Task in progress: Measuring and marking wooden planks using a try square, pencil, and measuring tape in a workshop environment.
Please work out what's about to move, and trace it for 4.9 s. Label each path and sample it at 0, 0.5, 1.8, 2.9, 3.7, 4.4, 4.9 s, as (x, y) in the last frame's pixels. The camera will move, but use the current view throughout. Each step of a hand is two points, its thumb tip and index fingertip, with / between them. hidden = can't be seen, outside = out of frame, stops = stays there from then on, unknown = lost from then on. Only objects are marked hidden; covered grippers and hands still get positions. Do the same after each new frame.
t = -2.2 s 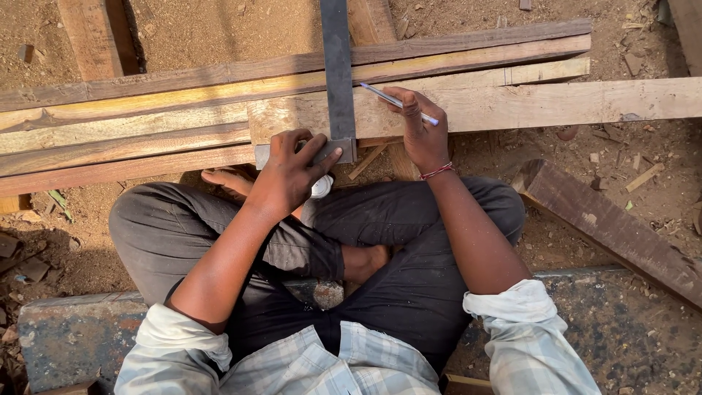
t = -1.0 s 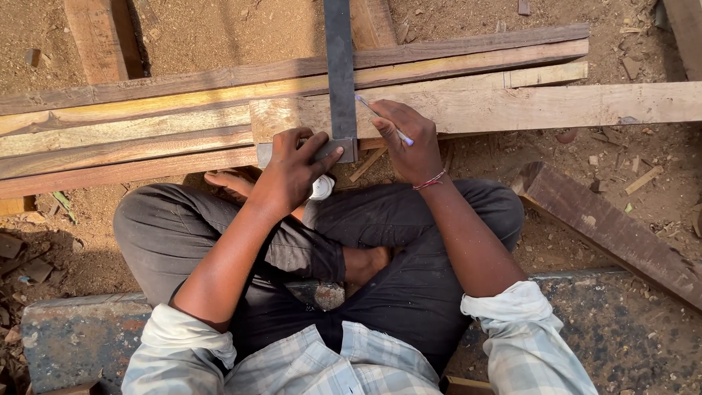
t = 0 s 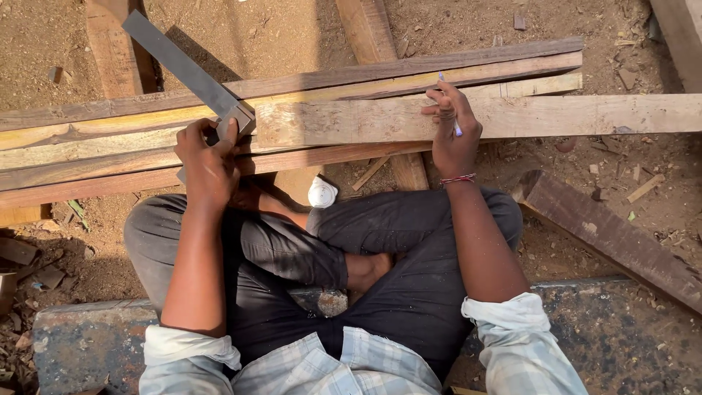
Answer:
metal try square: (208, 93) (214, 101) (256, 110) (256, 110) (230, 104) (255, 59) (266, 55)
blue and white pen: (450, 105) (557, 150) outside (321, 136) (308, 87) (322, 72) (299, 150)
pale wooden plank: (494, 117) (554, 138) (506, 114) outside stops
brown wooden plank with dark knot: (296, 82) (296, 82) (296, 82) (296, 82) (309, 94) (332, 80) (295, 120)
left hand: (231, 159)/(237, 125) (311, 173)/(300, 113) (261, 307)/(201, 293) outside (219, 190)/(209, 173) (233, 181)/(199, 159) (241, 181)/(211, 155)
right hand: (449, 99)/(441, 81) (559, 128)/(574, 152) (680, 222)/outside (307, 131)/(305, 142) (296, 123)/(303, 87) (313, 127)/(311, 75) (275, 164)/(287, 131)

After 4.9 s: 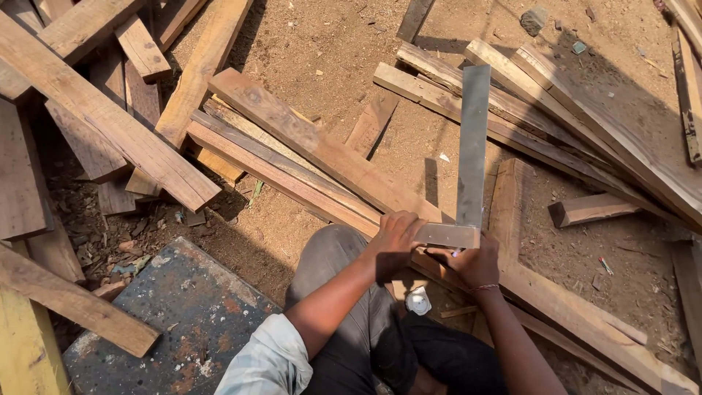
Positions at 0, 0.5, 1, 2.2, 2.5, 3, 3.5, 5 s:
metal try square: (471, 184) (437, 178) (439, 194) (466, 249) (475, 251) stops
blue and white pen: (456, 252) (446, 241) (606, 340) (577, 323) (577, 322) (578, 323) (581, 321) (554, 292)
brown wooden plank with dark knot: (450, 230) (363, 194) (423, 230) (407, 204) (413, 205) (422, 206) (422, 206) (403, 202)
left hand: (417, 245)/(426, 218) (408, 239)/(416, 215) (392, 249)/(422, 225) (432, 267)/(472, 268) (445, 269)/(482, 274) (445, 270)/(485, 277) (440, 269)/(484, 275) (445, 271)/(483, 273)
right hand: (432, 249)/(454, 235) (424, 254)/(448, 230) (578, 322)/(617, 334) (561, 316)/(563, 316) (559, 316)/(562, 316) (561, 315)/(564, 315) (562, 317)/(566, 318) (557, 284)/(548, 279)

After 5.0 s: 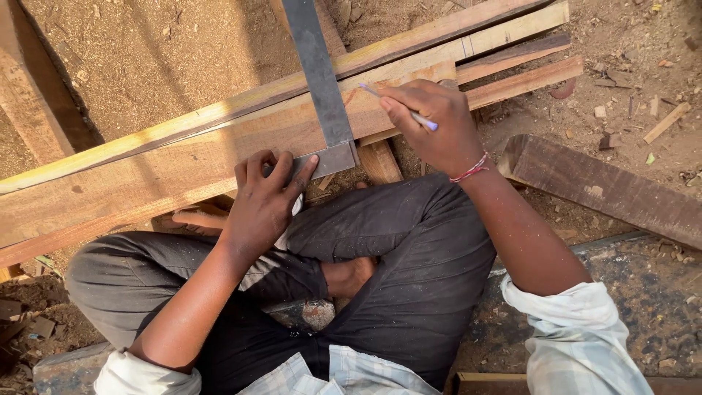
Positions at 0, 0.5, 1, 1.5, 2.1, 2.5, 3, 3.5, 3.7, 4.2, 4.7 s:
metal try square: (327, 101) (327, 103) (329, 100) (333, 101) (334, 105) (337, 106) (280, 108) (103, 116) (79, 130) (75, 115) (138, 111)
blue and white pen: (399, 106) (388, 161) (406, 86) (406, 89) (390, 119) (389, 146) (427, 99) (241, 117) (250, 117) (618, 45) (434, 70)
brown wooden plank with dark knot: (170, 170) (170, 170) (170, 170) (170, 170) (170, 170) (170, 170) (173, 174) (122, 198) (128, 199) (329, 140) (484, 75)
left hand: (284, 193)/(316, 158) (287, 194)/(315, 159) (282, 194)/(318, 159) (288, 190)/(322, 157) (289, 193)/(322, 158) (290, 194)/(325, 160) (253, 199)/(258, 163) (118, 205)/(125, 163) (148, 217)/(123, 174) (161, 221)/(133, 186) (247, 169)/(241, 131)
right hand: (391, 98)/(386, 90) (373, 156)/(372, 151) (386, 91)/(386, 71) (387, 94)/(386, 75) (380, 114)/(378, 100) (379, 146)/(375, 134) (391, 119)/(400, 84) (250, 198)/(230, 122) (262, 192)/(244, 131) (592, 106)/(589, 55) (420, 145)/(421, 66)

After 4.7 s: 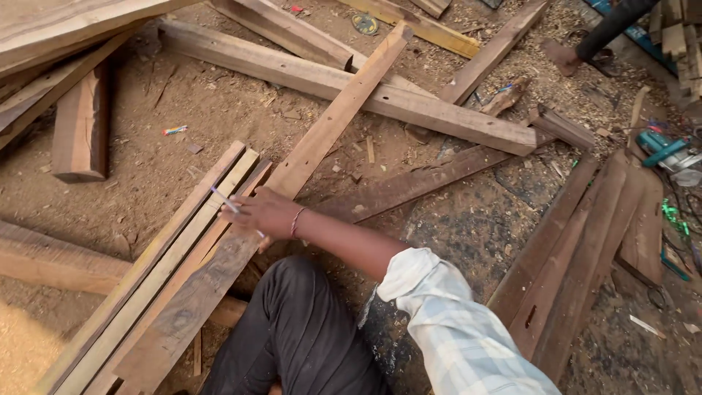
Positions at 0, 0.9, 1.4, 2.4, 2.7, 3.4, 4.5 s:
metal try square: outside (77, 332) (90, 328) (177, 244) (179, 240) (181, 243) (179, 246)
blue and white pen: (233, 206) (244, 212) (213, 199) (218, 211) (216, 209) (210, 208) (224, 209)
brown wooden plank with dark knot: (280, 187) (314, 148) (275, 159) (264, 159) (260, 162) (256, 163) (240, 166)
left hand: (121, 373)/(95, 345) outside/(92, 378) outside/(100, 371) (188, 308)/(194, 272) (190, 304)/(196, 271) (193, 307)/(198, 274) (195, 313)/(198, 279)
right hand: (263, 252)/(222, 210) (272, 241)/(229, 221) (242, 228)/(202, 206) (242, 244)/(199, 219) (237, 246)/(201, 221) (237, 248)/(201, 222) (219, 221)/(202, 208)

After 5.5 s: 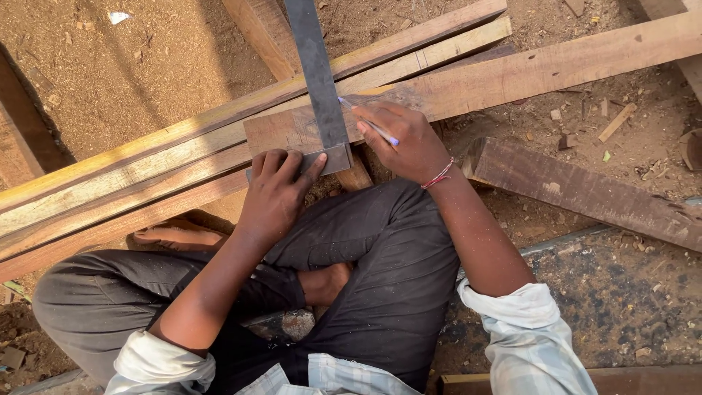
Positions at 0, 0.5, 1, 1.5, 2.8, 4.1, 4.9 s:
metal try square: (325, 104) (323, 110) (328, 110) (338, 106) (339, 111) stops
blue and white pen: (369, 122) (418, 131) (427, 119) (429, 118) (429, 119) (418, 119) (421, 147)
left hand: (302, 187)/(324, 156) (294, 186)/(322, 158) (302, 186)/(330, 156) (313, 179)/(340, 153) (315, 179)/(340, 152) (313, 181)/(340, 152) (305, 185)/(334, 156)
right hand: (361, 127)/(356, 112) (411, 123)/(401, 121) (423, 111)/(414, 107) (425, 111)/(414, 107) (426, 113)/(414, 107) (411, 117)/(401, 106) (409, 139)/(403, 142)

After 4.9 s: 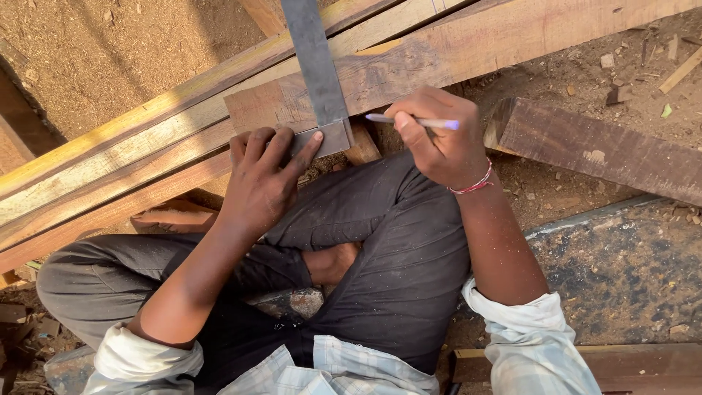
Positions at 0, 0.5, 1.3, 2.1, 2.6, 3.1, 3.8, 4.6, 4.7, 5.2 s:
metal try square: (321, 83) (112, 113) (131, 113) stops
blue and white pen: (412, 121) (439, 90) (428, 80) (341, 155) (467, 58) (460, 43) (456, 32) (451, 34) (452, 37) (534, 144)
white measuring tape: hidden (259, 196) (279, 190) (318, 217) (443, 120) (448, 94) (438, 92) (433, 94) (434, 98) (491, 196)
left hand: (290, 169)/(316, 136) (161, 195)/(141, 161) (288, 206)/(263, 180) (293, 227)/(285, 199) (243, 168)/(246, 164) (250, 144)/(243, 146) (249, 147)/(245, 148) (249, 144)/(249, 147) (248, 148)/(246, 151) (225, 184)/(171, 157)
right hand: (398, 112)/(392, 116) (432, 79)/(421, 74) (413, 86)/(408, 65) (302, 261)/(300, 190) (425, 125)/(434, 96) (438, 91)/(441, 81) (428, 90)/(439, 77) (424, 89)/(437, 76) (421, 98)/(436, 83) (445, 203)/(485, 170)

